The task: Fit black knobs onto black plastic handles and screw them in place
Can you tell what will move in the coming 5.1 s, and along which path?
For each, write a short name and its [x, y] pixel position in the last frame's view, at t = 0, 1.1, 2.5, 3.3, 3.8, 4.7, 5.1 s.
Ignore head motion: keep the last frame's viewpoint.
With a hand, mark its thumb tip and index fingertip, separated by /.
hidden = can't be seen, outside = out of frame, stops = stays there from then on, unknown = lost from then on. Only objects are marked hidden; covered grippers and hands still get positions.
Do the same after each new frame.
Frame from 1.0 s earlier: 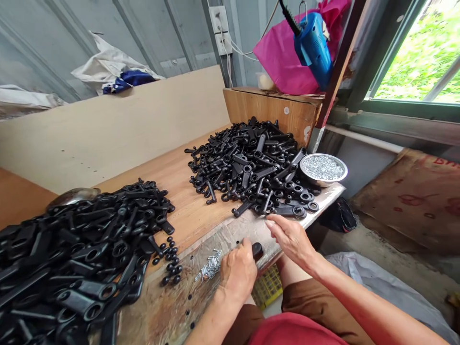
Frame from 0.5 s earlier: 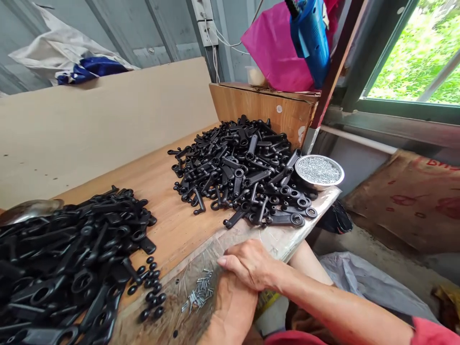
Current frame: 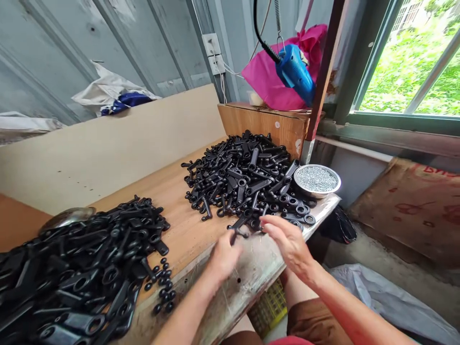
black plastic handle: hidden hidden outside [207, 288] [210, 288] [222, 279] [233, 270]
small black ball knob: hidden hidden [188, 298] [239, 301] [220, 315] hidden hidden
right hand: [264, 227]/[255, 227] [189, 267]/[184, 264] [188, 302]/[187, 289] [239, 310]/[234, 297] [223, 319]/[217, 313] [226, 295]/[231, 311] [233, 284]/[240, 295]

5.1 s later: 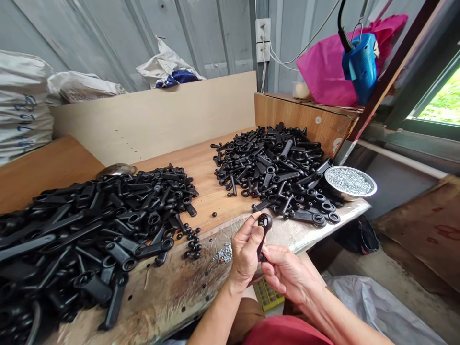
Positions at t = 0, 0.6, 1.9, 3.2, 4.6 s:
black plastic handle: [262, 236] [273, 234] hidden [267, 280] [271, 284]
left hand: [261, 226]/[262, 215] [264, 237]/[262, 225] unknown
right hand: [262, 245]/[264, 258] [263, 258]/[264, 267] [293, 256]/[286, 255] [286, 248]/[279, 262] [291, 267]/[277, 267]

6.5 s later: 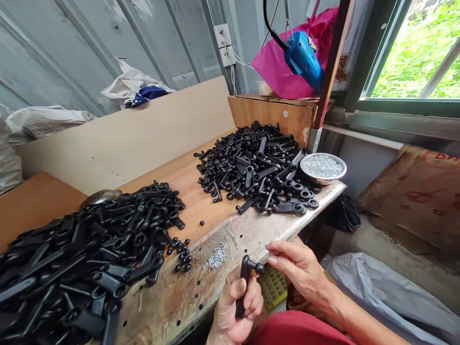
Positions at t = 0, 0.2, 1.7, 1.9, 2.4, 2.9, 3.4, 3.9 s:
black plastic handle: [144, 270] [144, 270] [144, 270] [144, 270] [144, 267] [164, 262] [163, 265] hidden
left hand: [244, 281]/[256, 280] [240, 274]/[247, 300] [171, 280]/[173, 273] [122, 295]/[125, 288] [126, 269]/[126, 276] [135, 270]/[144, 257] [126, 282]/[136, 273] [160, 267]/[173, 253]
right hand: [272, 260]/[265, 256] [261, 272]/[255, 269] [258, 152]/[267, 142] [246, 198]/[243, 189] [216, 239]/[216, 242] [211, 252]/[213, 253] [200, 238]/[199, 241] [199, 230]/[204, 227]

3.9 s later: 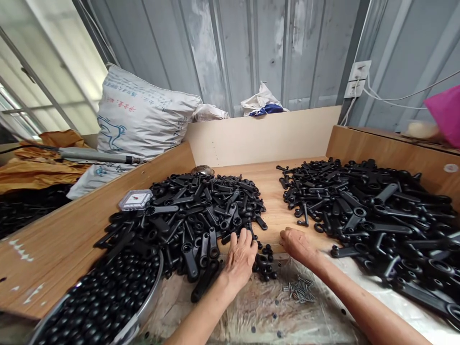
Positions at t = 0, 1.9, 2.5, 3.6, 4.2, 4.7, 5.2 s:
black plastic handle: hidden outside [347, 337] [391, 333] [370, 320] [360, 334] outside
small black ball knob: hidden outside outside [419, 334] hidden hidden hidden
left hand: [248, 253]/[256, 247] outside outside/[370, 333] outside/[408, 322] [382, 330]/[372, 312] [363, 334]/outside [366, 328]/[369, 325]
right hand: [279, 240]/[284, 240] outside outside [428, 329]/[402, 330] [382, 284]/[367, 281] [333, 275]/[339, 304] [379, 341]/[348, 318]

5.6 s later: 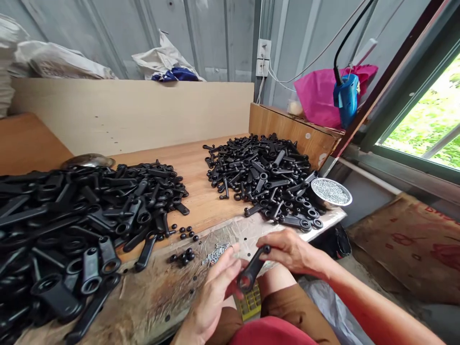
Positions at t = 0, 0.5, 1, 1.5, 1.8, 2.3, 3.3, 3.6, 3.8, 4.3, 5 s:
black plastic handle: [253, 269] [281, 233] stops
small black ball knob: [267, 249] [289, 220] hidden hidden hidden hidden hidden hidden hidden hidden hidden
black plastic handle: hidden hidden hidden hidden hidden [117, 287] outside [224, 320] [221, 285] [248, 264] [256, 263]
small black ball knob: hidden hidden hidden hidden [198, 244] [232, 264] [260, 263] [269, 262] [275, 262] [273, 254] [268, 256]
left hand: [236, 260]/[239, 246] [200, 260]/[205, 249] [71, 313]/[78, 297] [91, 317]/[95, 319] [91, 310]/[104, 298] [128, 286]/[127, 274] unknown
right hand: [261, 253]/[258, 253] [289, 223]/[290, 227] unknown

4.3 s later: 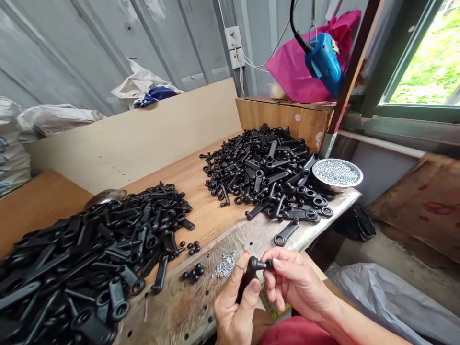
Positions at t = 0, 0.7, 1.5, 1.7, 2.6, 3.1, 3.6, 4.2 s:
black plastic handle: [247, 277] [256, 274] hidden hidden [224, 274] [223, 281] [244, 280] [251, 279]
small black ball knob: [269, 265] [265, 267] [255, 224] [255, 224] [246, 214] [242, 270] [262, 274] [264, 263]
left hand: [252, 281]/[244, 259] [256, 285]/[248, 259] [254, 272]/[260, 273] [255, 273]/[260, 278] [227, 279]/[235, 284] [228, 287]/[235, 274] [244, 289]/[241, 266] [252, 289]/[246, 259]
right hand: [272, 262]/[263, 266] [267, 263]/[259, 270] [228, 243]/[232, 255] [228, 249]/[232, 259] [252, 222]/[255, 219] [246, 271]/[240, 267] [262, 284]/[256, 273] [266, 261]/[256, 267]

